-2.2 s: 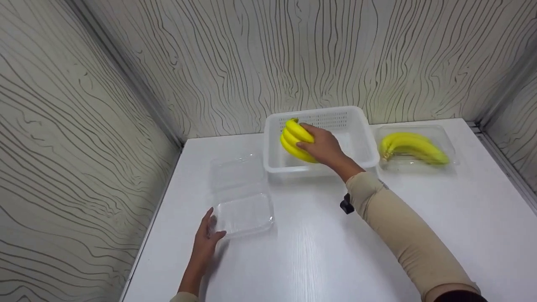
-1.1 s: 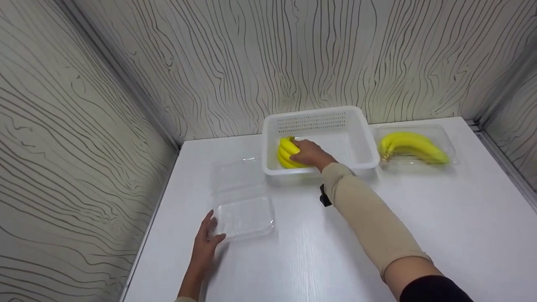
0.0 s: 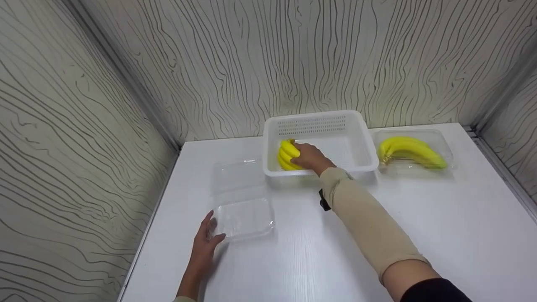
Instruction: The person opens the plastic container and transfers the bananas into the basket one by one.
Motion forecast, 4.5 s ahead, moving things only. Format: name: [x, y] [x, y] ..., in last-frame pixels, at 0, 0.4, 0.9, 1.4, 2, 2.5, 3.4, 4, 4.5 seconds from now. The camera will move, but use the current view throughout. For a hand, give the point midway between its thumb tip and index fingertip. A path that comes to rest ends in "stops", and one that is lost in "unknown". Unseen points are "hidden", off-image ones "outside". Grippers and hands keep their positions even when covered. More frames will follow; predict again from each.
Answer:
clear plastic clamshell container: [242, 206] [242, 206] [242, 206] [242, 206] [242, 206] [241, 205] [230, 193] [218, 183] [216, 179]
left hand: [226, 229] [226, 229] [225, 229] [225, 229] [225, 228] [222, 227] [206, 221] [193, 212] [189, 207]
right hand: [298, 160] [298, 159] [298, 155] [277, 179] [276, 212] [271, 218] [258, 205] [247, 199] [242, 199]

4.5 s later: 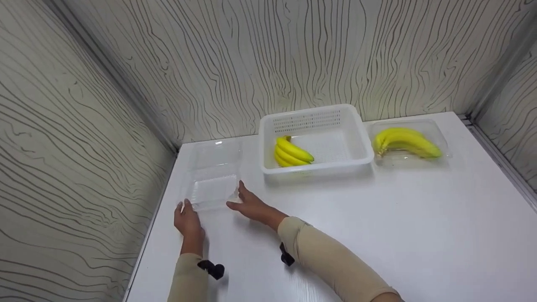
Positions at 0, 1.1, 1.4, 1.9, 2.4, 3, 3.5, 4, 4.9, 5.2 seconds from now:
long yellow banana bunch: [406, 138] [406, 138] [406, 138] [406, 138] [406, 138] [405, 138] [405, 145] [404, 158] [404, 178] [398, 185]
clear plastic clamshell container: [409, 143] [409, 143] [409, 143] [409, 143] [409, 144] [408, 144] [407, 151] [407, 164] [406, 185] [400, 192]
left hand: [188, 208] [232, 217] [267, 223] [297, 233] [299, 234] [320, 221] [361, 196] [369, 192] [381, 198] [376, 196]
right hand: [241, 198] [297, 209] [336, 201] [378, 185] [419, 145] [426, 142] [426, 149] [428, 164] [427, 186] [421, 193]

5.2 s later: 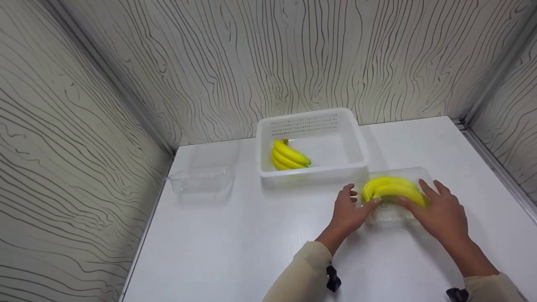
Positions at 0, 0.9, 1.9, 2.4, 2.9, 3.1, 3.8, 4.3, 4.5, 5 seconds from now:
long yellow banana bunch: [394, 188] [389, 194] stops
clear plastic clamshell container: [396, 195] [390, 200] stops
left hand: [373, 199] [365, 200] [384, 209] [389, 209] [389, 209] [390, 209] [396, 208] unknown
right hand: [417, 196] [422, 205] [418, 211] stops

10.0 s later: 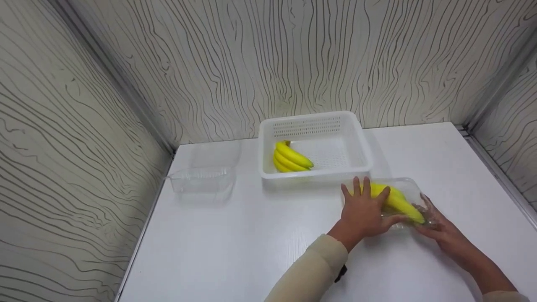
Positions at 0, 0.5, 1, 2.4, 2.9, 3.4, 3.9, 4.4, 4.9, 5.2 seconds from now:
left hand: [404, 209] [403, 209] [401, 211] [392, 210] [393, 209] [393, 208] stops

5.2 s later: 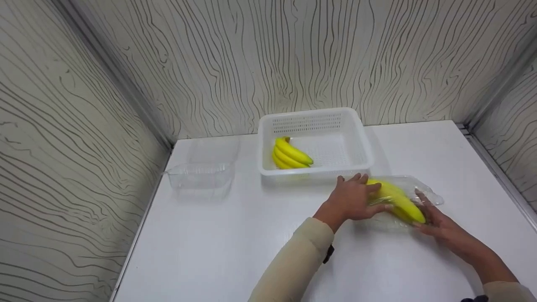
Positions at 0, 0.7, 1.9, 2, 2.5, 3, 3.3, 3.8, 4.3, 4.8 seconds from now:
left hand: [393, 203] [394, 201] [391, 207] [392, 206] [396, 202] [395, 193] [392, 183] [378, 163] [366, 157] [358, 161]

